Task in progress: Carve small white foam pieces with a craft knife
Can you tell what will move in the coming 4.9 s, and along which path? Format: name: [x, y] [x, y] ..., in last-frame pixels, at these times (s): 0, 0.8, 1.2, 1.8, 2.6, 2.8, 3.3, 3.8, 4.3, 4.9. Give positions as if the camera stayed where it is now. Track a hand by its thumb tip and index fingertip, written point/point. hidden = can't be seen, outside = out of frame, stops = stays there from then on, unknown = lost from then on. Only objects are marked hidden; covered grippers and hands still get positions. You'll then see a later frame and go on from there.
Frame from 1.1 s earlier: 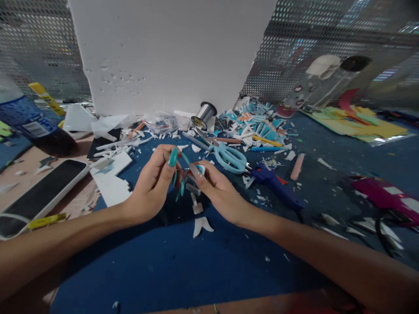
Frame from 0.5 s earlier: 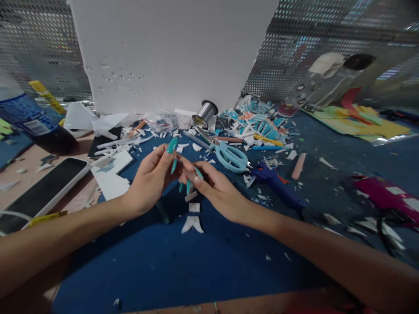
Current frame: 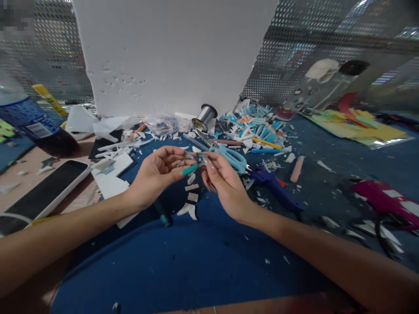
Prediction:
white foam fish skeleton on a thread: [192, 189] [192, 188] [191, 191] [196, 201] [199, 202] [199, 201] [197, 195] [196, 191] [189, 186] [187, 186]
scissors with light blue handles: [221, 152] [221, 152] [221, 152] [221, 152] [221, 152] [221, 152] [220, 152] [224, 151] [221, 137] [216, 149]
left hand: [190, 167]/[183, 154] [183, 156]/[178, 155] [191, 171]/[184, 175] [199, 192]/[196, 199] [197, 192]/[193, 196] [198, 194]/[193, 196] [191, 182]/[191, 185] [188, 179]/[190, 182] [182, 168]/[184, 172] [180, 165]/[180, 169]
right hand: [206, 161]/[199, 158] [200, 163]/[204, 164] [201, 162]/[203, 163] [194, 168]/[199, 166] [200, 167]/[203, 176] [198, 170]/[202, 181] [217, 165]/[228, 156] [228, 158]/[235, 159] [220, 151]/[225, 155] [216, 158]/[217, 170]

